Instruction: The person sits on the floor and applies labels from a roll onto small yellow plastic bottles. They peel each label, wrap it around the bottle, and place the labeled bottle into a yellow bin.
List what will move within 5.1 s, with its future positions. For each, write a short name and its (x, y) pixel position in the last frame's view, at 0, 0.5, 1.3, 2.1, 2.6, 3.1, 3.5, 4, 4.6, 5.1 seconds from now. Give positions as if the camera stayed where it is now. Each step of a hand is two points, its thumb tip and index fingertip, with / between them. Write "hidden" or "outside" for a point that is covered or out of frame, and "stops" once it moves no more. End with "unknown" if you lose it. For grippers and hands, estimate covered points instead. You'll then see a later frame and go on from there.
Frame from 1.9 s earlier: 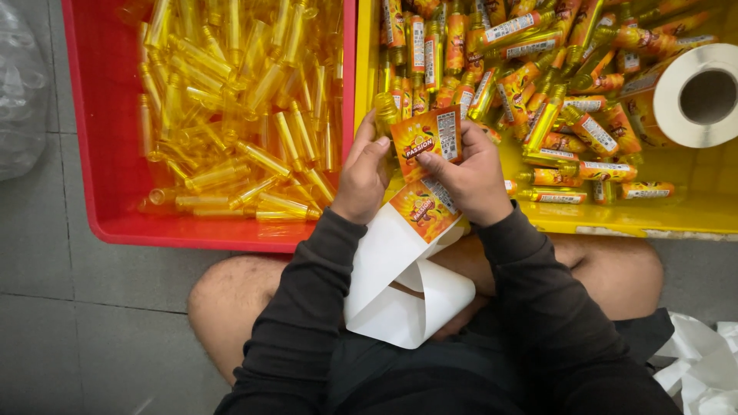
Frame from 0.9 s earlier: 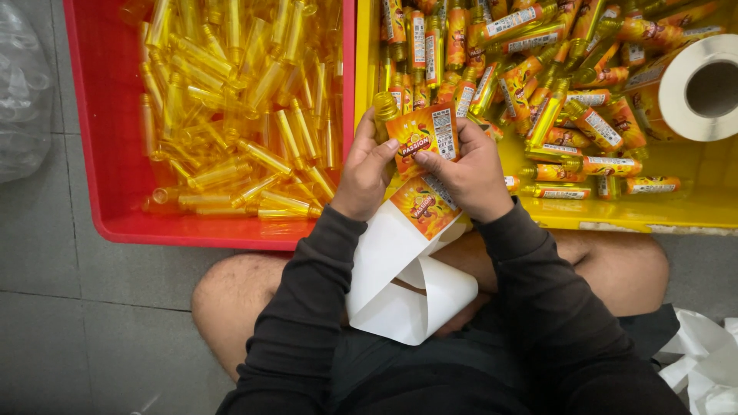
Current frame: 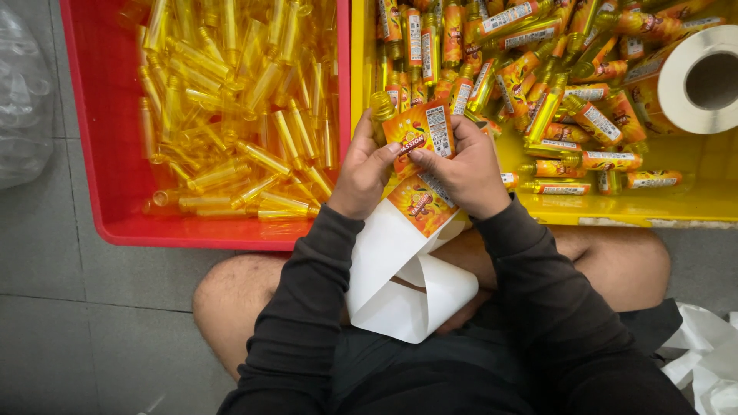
left hand: (395, 151)/(388, 102) (413, 162)/(380, 102) (417, 169)/(380, 102) (420, 170)/(386, 103) (417, 172)/(387, 107) (417, 170)/(390, 109) (422, 174)/(384, 106) (384, 128)/(396, 101) (401, 144)/(378, 100) (406, 158)/(381, 102)
right hand: (415, 156)/(429, 127) (426, 141)/(430, 128) (432, 132)/(424, 126) (432, 132)/(420, 129) (441, 126)/(424, 137) (442, 125)/(423, 138) (445, 123)/(425, 140) (441, 126)/(423, 141) (438, 127)/(421, 140) (444, 127)/(427, 134)

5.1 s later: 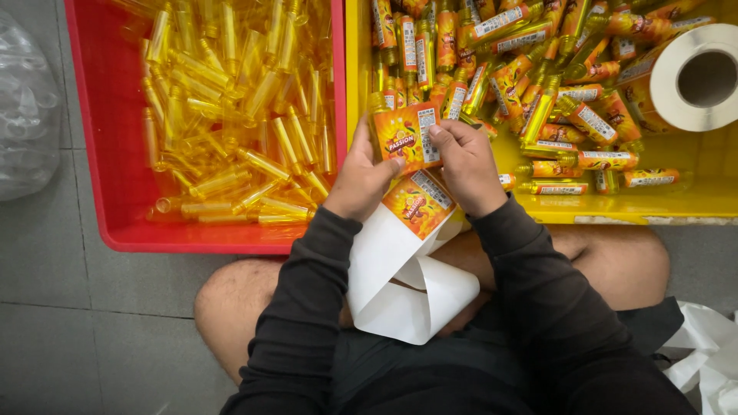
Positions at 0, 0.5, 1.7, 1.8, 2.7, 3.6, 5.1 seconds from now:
orange printed label: (408, 139) (408, 145) (402, 144) (402, 146) (400, 148) (398, 150) (395, 136)
left hand: (401, 161)/(375, 106) (391, 138)/(383, 106) (400, 148)/(397, 114) (387, 136)/(394, 115) (392, 139)/(396, 118) (382, 135)/(394, 114) (399, 162)/(392, 116)
right hand: (437, 128)/(421, 136) (432, 130)/(421, 138) (427, 132)/(419, 144) (424, 135)/(416, 146) (423, 139)/(416, 150) (414, 148)/(407, 155) (439, 126)/(427, 122)

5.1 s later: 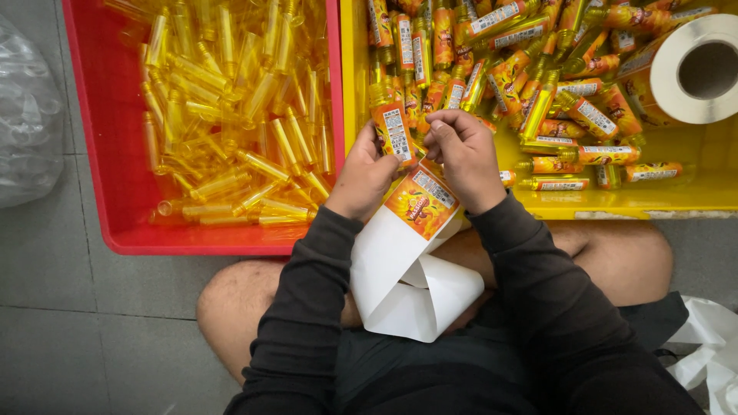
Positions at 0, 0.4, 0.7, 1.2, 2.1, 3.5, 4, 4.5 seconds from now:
small yellow plastic bottle: (392, 129) (390, 130) (392, 130) (385, 130) (387, 136) (377, 135) (385, 144) (408, 128)
orange printed label: (395, 135) (393, 137) (394, 137) (386, 136) (390, 144) (380, 141) (384, 154) (407, 139)
left hand: (399, 161)/(392, 115) (406, 171)/(401, 123) (406, 171)/(402, 124) (399, 141)/(399, 126) (399, 143)/(396, 122) (405, 159)/(361, 106) (355, 114)/(395, 107) (416, 165)/(403, 105)
right hand: (438, 124)/(426, 121) (439, 123)/(427, 120) (439, 123)/(427, 120) (439, 122)/(426, 119) (439, 123)/(426, 120) (439, 122)/(426, 118) (439, 122)/(426, 118) (414, 140)/(416, 115)

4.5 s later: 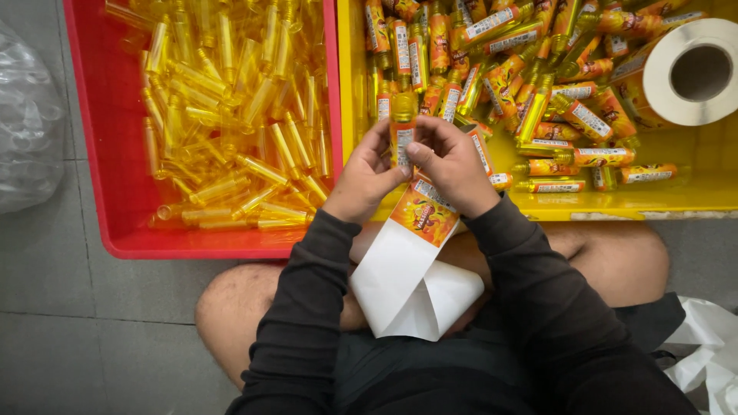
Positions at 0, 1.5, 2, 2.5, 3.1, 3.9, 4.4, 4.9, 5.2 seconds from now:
small yellow plastic bottle: (402, 136) (416, 90) (403, 133) hidden hidden hidden hidden hidden hidden
orange printed label: (402, 146) (422, 92) (396, 133) hidden hidden hidden hidden hidden hidden
orange printed label: (427, 212) (426, 206) (420, 205) (414, 207) (412, 218) (442, 252) (558, 243) (276, 265) (472, 122)
white label backing strip: (404, 273) (404, 265) (401, 261) (401, 264) (416, 260) (435, 270) (414, 255) (405, 251) (405, 251)
left hand: (411, 172)/(397, 114) (418, 196)/(405, 139) (408, 204)/(407, 150) (408, 189)/(406, 147) (409, 194)/(398, 146) (439, 264)/(468, 211) (377, 290)/(363, 208) (306, 263)/(292, 177) (256, 172)/(245, 135)
right hand: (409, 148)/(410, 124) (449, 115)/(479, 75) (444, 121)/(451, 105) (439, 125)/(442, 111) (403, 228)/(417, 183) (472, 234)/(459, 223) (603, 232)/(589, 231) (374, 220)/(371, 205) (510, 123)/(517, 124)

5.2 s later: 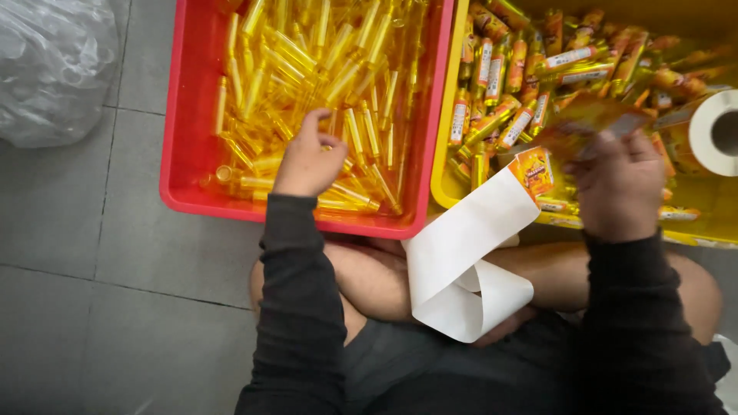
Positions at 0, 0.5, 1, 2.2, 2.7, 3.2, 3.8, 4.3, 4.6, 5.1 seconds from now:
small yellow plastic bottle: hidden (311, 142) (466, 133) (461, 125) stops
orange printed label: (590, 127) (590, 114) (545, 120) (501, 137) (498, 137) (495, 138) (491, 138) stops
left hand: (341, 151)/(334, 116) (345, 156)/(331, 152) (457, 165)/(448, 95) (460, 133)/(456, 97) (464, 133)/(458, 99) (464, 133)/(460, 95) (469, 138)/(463, 98) (469, 140)/(464, 100) stops
right hand: (600, 139)/(606, 141) (586, 132)/(594, 126) (542, 133)/(547, 114) (499, 143)/(505, 130) (497, 144)/(502, 130) (493, 146)/(497, 131) (491, 146)/(495, 131) stops

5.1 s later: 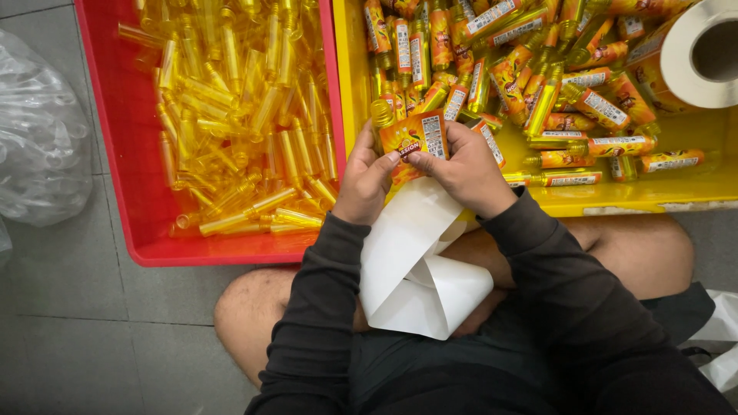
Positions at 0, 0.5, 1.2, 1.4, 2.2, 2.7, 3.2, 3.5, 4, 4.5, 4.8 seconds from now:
small yellow plastic bottle: (390, 136) (389, 137) (390, 136) (390, 137) (389, 137) (387, 138) (390, 141) (398, 137) (413, 140) stops
left hand: (395, 156)/(385, 110) (403, 156)/(388, 111) (415, 174)/(386, 115) (415, 171)/(390, 115) (411, 169)/(386, 120) (403, 155)/(390, 114) (406, 157)/(391, 111) (411, 165)/(390, 114) (415, 171)/(408, 130) (414, 167)/(410, 130) (407, 162)/(408, 130)
right hand: (409, 157)/(418, 142) (416, 151)/(419, 144) (421, 144)/(418, 127) (416, 150)/(418, 126) (419, 148)/(423, 123) (421, 147)/(424, 119) (425, 140)/(423, 134) (441, 128)/(436, 134) (437, 127)/(433, 137) (431, 131)/(428, 139) (428, 132)/(426, 137)

